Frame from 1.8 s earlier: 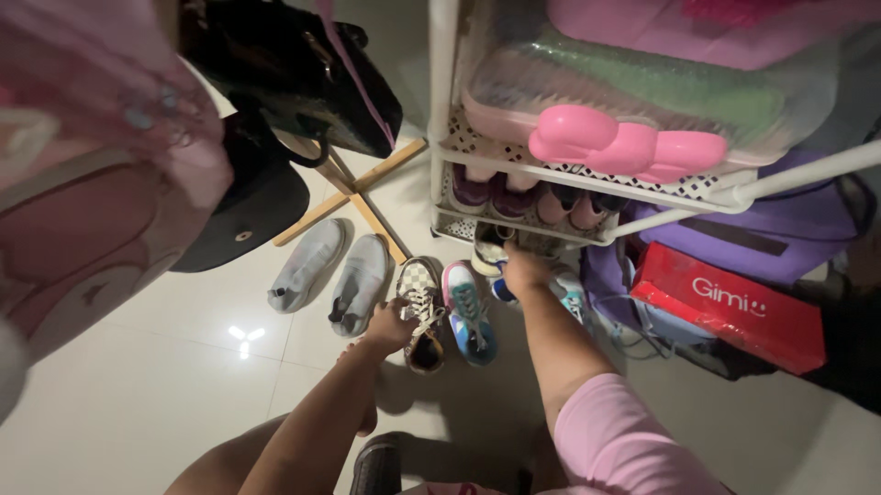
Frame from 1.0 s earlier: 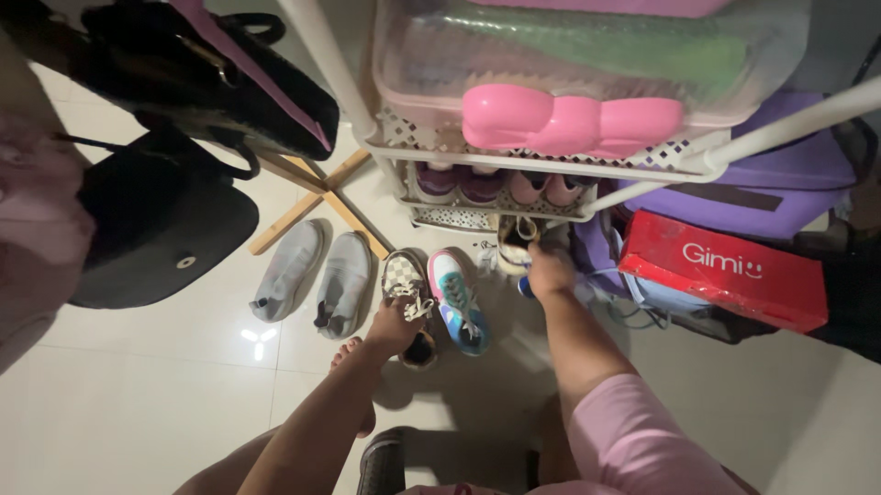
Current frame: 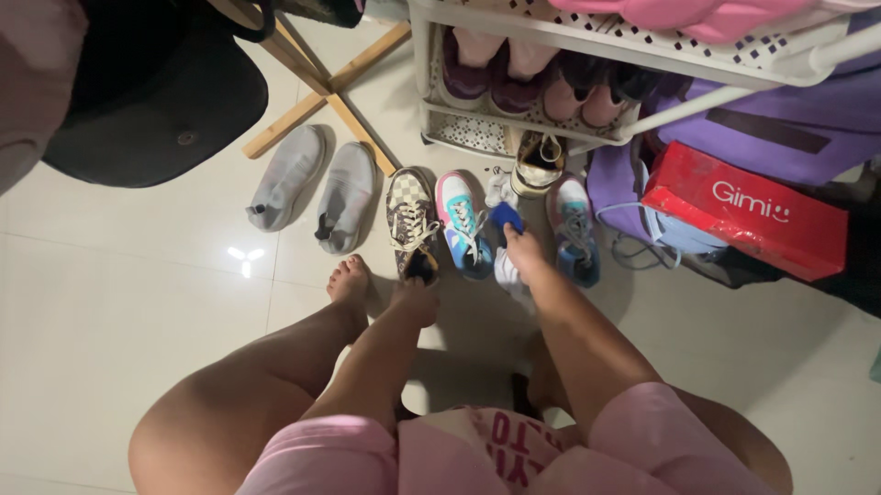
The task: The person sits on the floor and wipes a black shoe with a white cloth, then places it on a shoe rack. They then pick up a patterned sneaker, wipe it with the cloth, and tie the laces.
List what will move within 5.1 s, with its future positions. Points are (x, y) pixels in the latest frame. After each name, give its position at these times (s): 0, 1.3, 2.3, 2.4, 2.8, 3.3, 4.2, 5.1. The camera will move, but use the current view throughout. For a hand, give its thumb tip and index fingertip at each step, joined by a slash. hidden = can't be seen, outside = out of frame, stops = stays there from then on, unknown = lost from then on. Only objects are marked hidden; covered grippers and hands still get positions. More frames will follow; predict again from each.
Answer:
brown monogram sneaker with checkered toe: (412, 227) (470, 278) (592, 287) (594, 277) (529, 242) (730, 301) (542, 269) (550, 292)
white and blue cloth: (509, 245) (521, 266) (650, 449) (636, 423) (702, 261) (596, 257) (809, 269) (746, 178)
left hand: (432, 311)/(434, 301) (470, 235)/(504, 227) (470, 215)/(591, 229) (522, 213)/(609, 217) (564, 314)/(541, 288) (569, 448)/(596, 407) (521, 307)/(523, 236) (532, 316)/(534, 236)
right hand: (501, 218)/(508, 220) (513, 317)/(492, 262) (555, 388)/(611, 391) (565, 378)/(628, 378) (778, 204)/(692, 171) (806, 303)/(681, 214) (768, 232)/(783, 208) (699, 201)/(726, 147)

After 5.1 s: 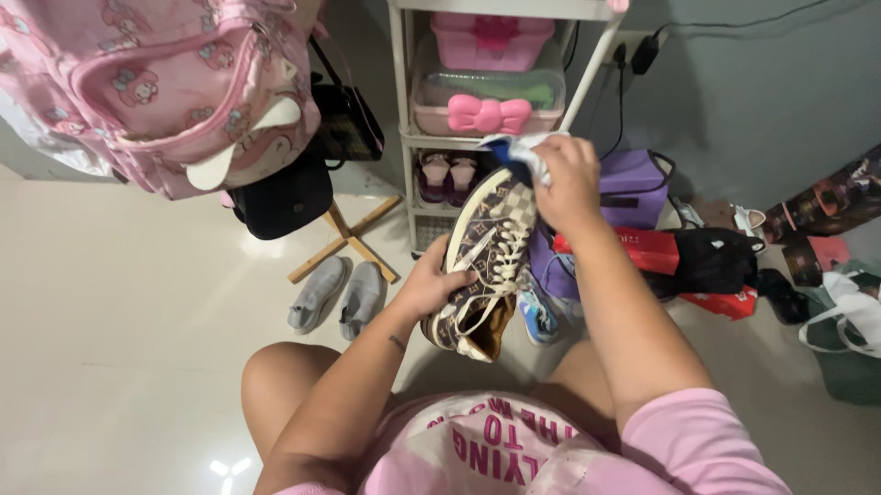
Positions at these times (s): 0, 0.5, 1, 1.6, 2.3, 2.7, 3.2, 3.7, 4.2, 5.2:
brown monogram sneaker with checkered toe: (482, 264) (482, 258) (475, 267) (466, 247) (472, 270) (470, 262) (470, 265) (434, 229) (444, 217) (415, 201)
white and blue cloth: (520, 155) (531, 144) (495, 207) (484, 222) (531, 171) (550, 178) (513, 166) (482, 238) (489, 206) (526, 297)
left hand: (473, 276)/(466, 236) (460, 269)/(457, 228) (450, 236)/(453, 219) (435, 224)/(441, 206) (447, 237)/(452, 215) (448, 242)/(436, 211) (451, 253)/(437, 225) (397, 212)/(440, 206) (401, 201)/(428, 193) (369, 198)/(386, 182)
right hand: (525, 183)/(520, 155) (527, 179)/(513, 148) (497, 248)/(477, 210) (481, 264)/(478, 218) (518, 205)/(527, 166) (529, 214)/(538, 177) (525, 177)/(516, 150) (490, 267)/(479, 242) (494, 243)/(486, 215) (517, 249)/(524, 250)

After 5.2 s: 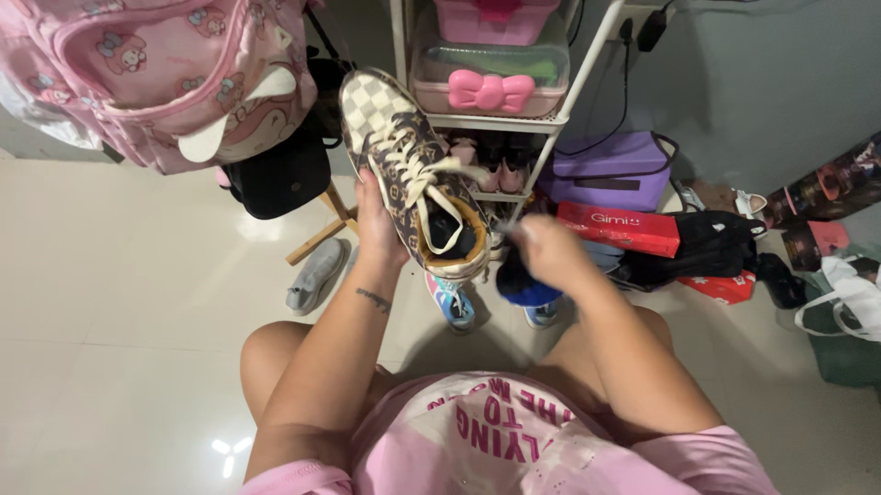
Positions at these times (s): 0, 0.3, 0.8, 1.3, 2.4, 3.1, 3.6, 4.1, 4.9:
brown monogram sneaker with checkered toe: (414, 175) (440, 176) (429, 165) (438, 174) (586, 296) (589, 305) (607, 311) (618, 312) (608, 308)
white and blue cloth: (524, 275) (496, 223) (535, 223) (519, 226) (647, 358) (649, 349) (654, 367) (675, 378) (708, 340)
left hand: (366, 170)/(385, 155) (404, 176)/(396, 154) (387, 167)/(379, 148) (400, 177)/(390, 154) (555, 250)/(565, 260) (571, 313)/(599, 291) (596, 297)/(598, 298) (586, 235)/(587, 255) (564, 278)/(581, 254)
right hand: (516, 226)/(524, 228) (492, 234)/(503, 204) (557, 216)/(541, 203) (507, 236)/(514, 229) (628, 329)/(614, 277) (642, 334)/(629, 300) (651, 349)/(645, 336) (691, 345)/(693, 324) (723, 357)/(732, 321)

